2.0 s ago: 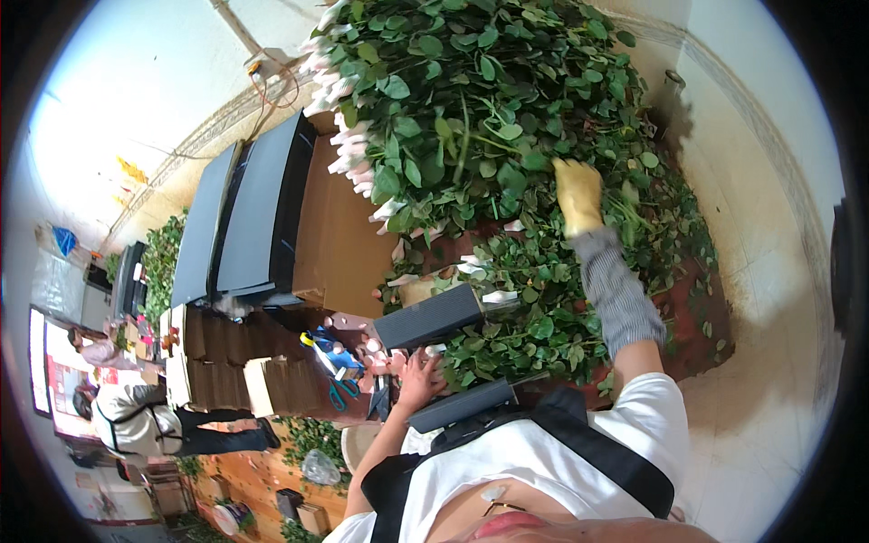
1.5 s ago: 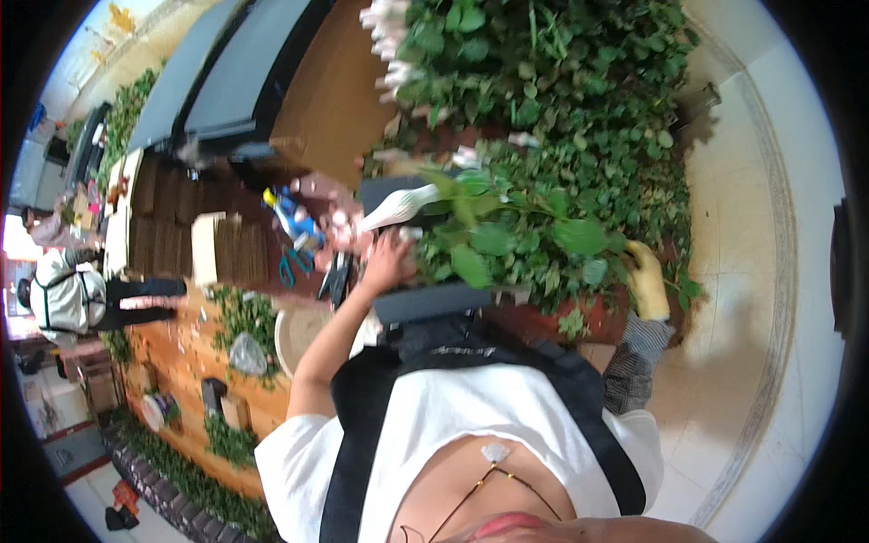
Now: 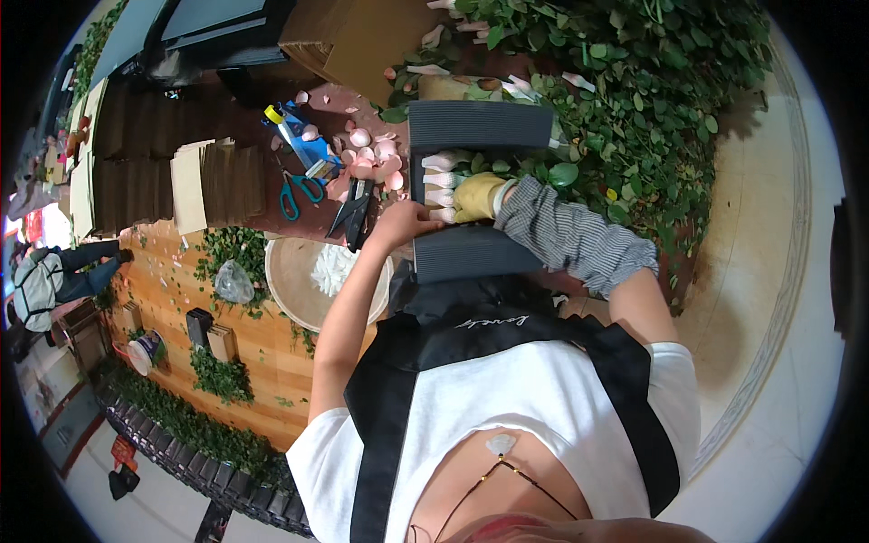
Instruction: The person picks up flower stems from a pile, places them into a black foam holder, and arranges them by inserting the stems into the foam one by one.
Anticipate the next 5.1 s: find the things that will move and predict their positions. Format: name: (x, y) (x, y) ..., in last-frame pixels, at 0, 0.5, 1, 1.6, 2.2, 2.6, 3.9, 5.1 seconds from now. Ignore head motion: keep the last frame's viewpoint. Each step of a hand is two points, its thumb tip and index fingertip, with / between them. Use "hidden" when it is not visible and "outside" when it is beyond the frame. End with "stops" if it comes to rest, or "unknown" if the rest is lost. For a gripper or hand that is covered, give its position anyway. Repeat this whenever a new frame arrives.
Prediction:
pink rose with leafy stem: (500, 167) (500, 167) (500, 167) (500, 167) (471, 173) (470, 177) (467, 187) (472, 194)
white mesh bud sleeve: (440, 216) (370, 199) hidden hidden hidden hidden hidden hidden
left hand: (441, 222)/(426, 223) (352, 202)/(359, 210) (409, 201)/(407, 203) (434, 184)/(423, 185) (442, 174)/(430, 169) (431, 187)/(424, 186) (437, 206)/(440, 203) (399, 189)/(397, 204)
right hand: (456, 219)/(466, 211) (469, 223)/(472, 218) (476, 210)/(482, 200) (477, 185)/(480, 182) (484, 181)/(489, 171) (484, 172)/(484, 159) (480, 196)/(479, 185) (484, 208)/(476, 189)

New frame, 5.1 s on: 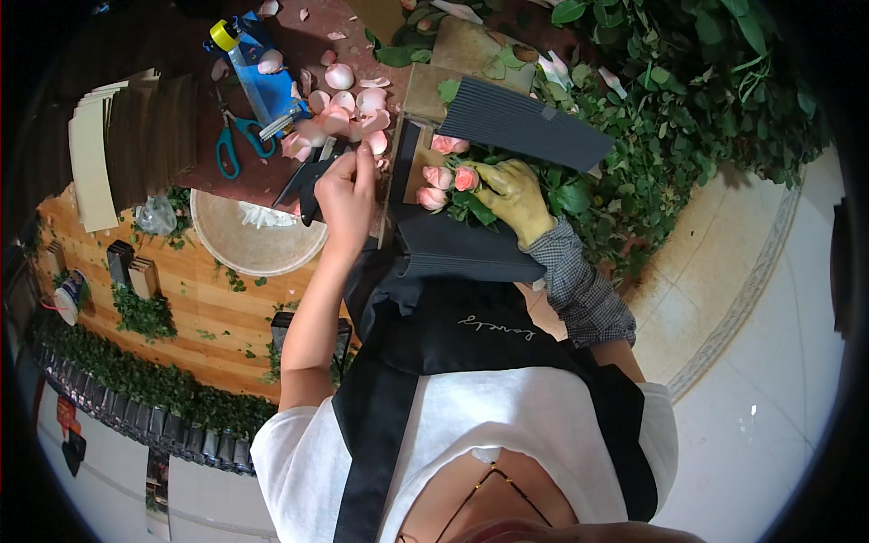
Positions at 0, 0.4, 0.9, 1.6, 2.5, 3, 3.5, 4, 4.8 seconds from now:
pink rose with leafy stem: (472, 179) (467, 173) (465, 176) (460, 171) (452, 158) (445, 161) (452, 159) stops
left hand: (383, 154)/(376, 171) (441, 177)/(447, 168) (446, 184)/(440, 175) (440, 163)/(435, 154) (398, 176)/(405, 172) (414, 180)/(416, 175) (440, 152)/(434, 139) (427, 160)/(427, 151) (400, 190)/(411, 170)
right hand: (475, 190)/(472, 167) (472, 184)/(471, 164) (472, 183)/(470, 163) (471, 181)/(470, 164) (459, 169)/(469, 155) (458, 169)/(465, 152) (463, 167)/(467, 157) (474, 158)/(471, 149) (451, 205)/(462, 196)

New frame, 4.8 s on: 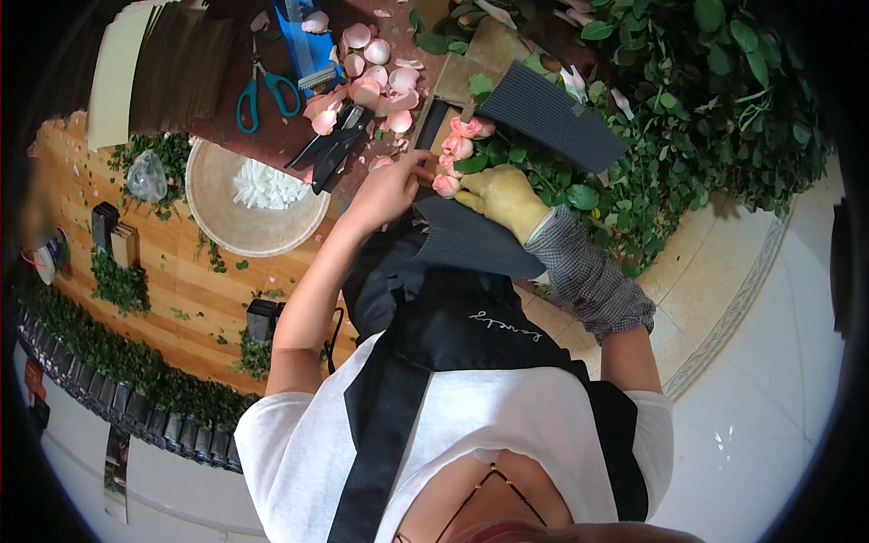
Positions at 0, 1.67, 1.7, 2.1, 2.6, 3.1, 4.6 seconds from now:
pink rose with leafy stem: (475, 153) (475, 153) (475, 153) (454, 145) stops
left hand: (414, 174)/(427, 156) (410, 146)/(412, 128) (413, 146)/(415, 128) (431, 146)/(431, 127) (441, 141)/(437, 133) (383, 124)/(379, 118) (424, 137)/(423, 132)
right hand: (460, 196)/(471, 190) (442, 188)/(454, 174) (444, 187)/(455, 174) (459, 156)/(464, 153) (458, 152)/(467, 152) stops

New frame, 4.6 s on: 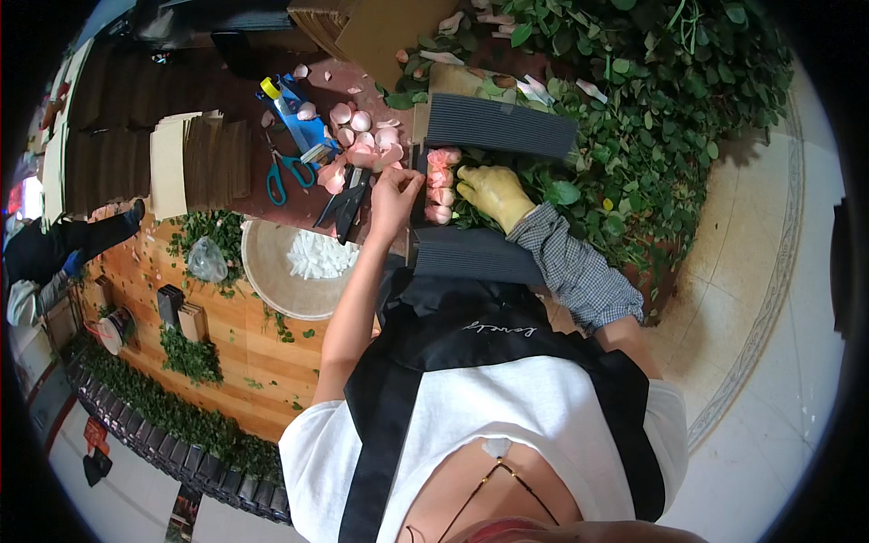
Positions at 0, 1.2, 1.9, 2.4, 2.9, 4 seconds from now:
left hand: (422, 180)/(421, 176) (456, 175)/(452, 175) (444, 177)/(421, 143) (436, 174)/(419, 152) (433, 178)/(419, 159) (403, 197)/(406, 195)
right hand: (461, 186)/(467, 177) (465, 184)/(471, 176) (460, 190)/(464, 173) (459, 178)/(458, 162) (464, 180)/(458, 164) (453, 202)/(457, 200)

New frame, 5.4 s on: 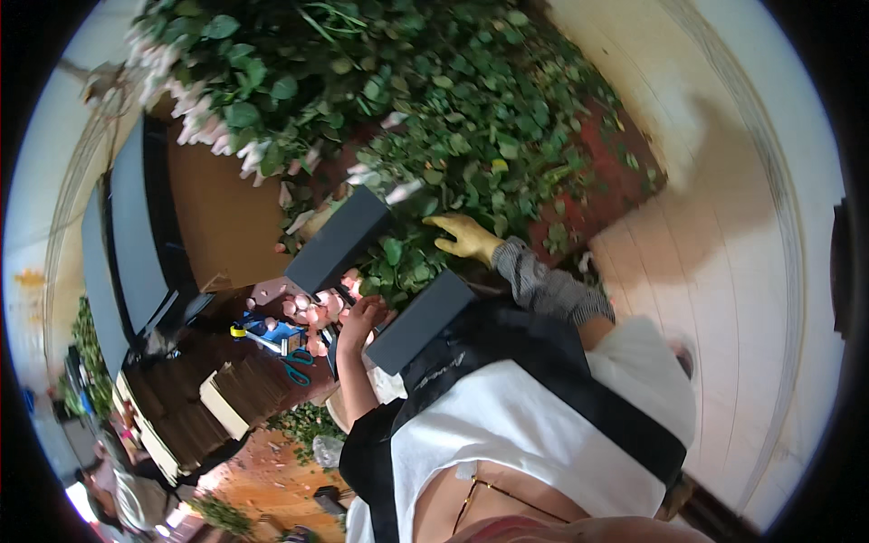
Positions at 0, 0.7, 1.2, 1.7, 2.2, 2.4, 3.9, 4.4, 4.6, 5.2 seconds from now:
black corrugated wrapping sheet: (136, 231) (136, 231) (136, 231) (199, 229) (327, 201) (329, 203) (359, 235) (363, 226) (352, 229) (349, 235)
small brown cardboard piece: (223, 405) (223, 405) (223, 405) (223, 405) (223, 405) (223, 405) (223, 405) (217, 386) (344, 335) (381, 304)
left hand: (376, 301)/(380, 297) (398, 285)/(388, 276) (397, 285)/(388, 281) (393, 292)/(394, 292) (371, 302)/(366, 297) (370, 304)/(370, 312) (222, 398)/(198, 410) (245, 374)/(209, 390) (336, 331)/(332, 312) (369, 295)/(359, 302)
right hand: (436, 240)/(427, 217) (452, 191)/(446, 169) (126, 258)/(108, 213) (258, 233)/(267, 216) (416, 245)/(429, 234) (398, 288)/(370, 269) (400, 282)/(365, 269) (399, 274)/(367, 265) (395, 282)/(360, 273) (383, 288)/(361, 277)

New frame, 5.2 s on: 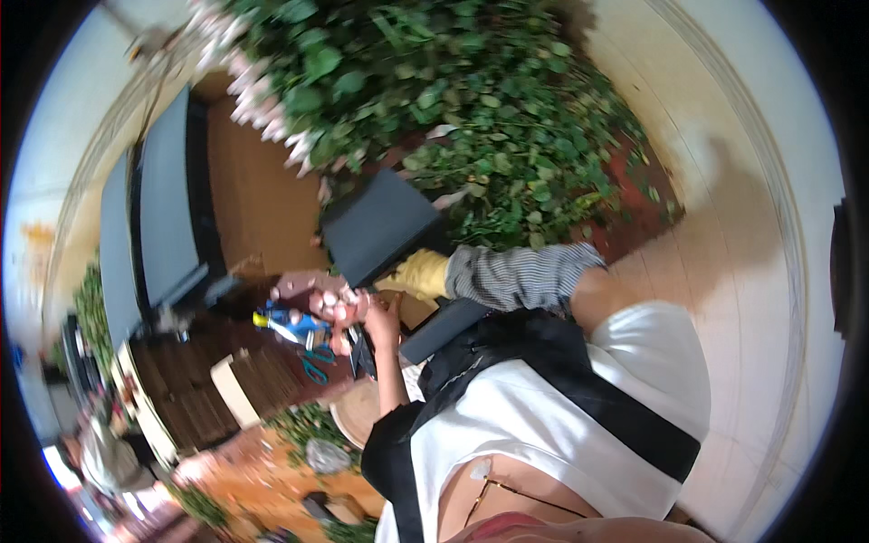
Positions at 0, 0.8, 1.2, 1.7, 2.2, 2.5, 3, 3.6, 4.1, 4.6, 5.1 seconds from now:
small brown cardboard piece: (410, 310) (402, 291) (407, 302) (411, 307) (408, 306) (410, 311) (404, 307) (406, 295) stops
leafy rose stem with white-sleeved bud: hidden hidden hidden hidden hidden hidden outside outside (391, 74) (475, 263) (480, 278)
left hand: (397, 299)/(386, 306) (434, 311)/(418, 304) (437, 318)/(424, 316) (430, 319)/(420, 317) (433, 319)/(423, 319) (433, 325)/(420, 319) (427, 320)/(418, 319) (431, 311)/(423, 309) (441, 305)/(427, 308) (414, 306)/(413, 298) (427, 320)/(424, 310)
right hand: (415, 293)/(393, 280) (458, 323)/(467, 311) (479, 218)/(457, 207) outside outside outside outside outside (450, 58)/(439, 57) (523, 233)/(514, 232) (531, 260)/(530, 260)

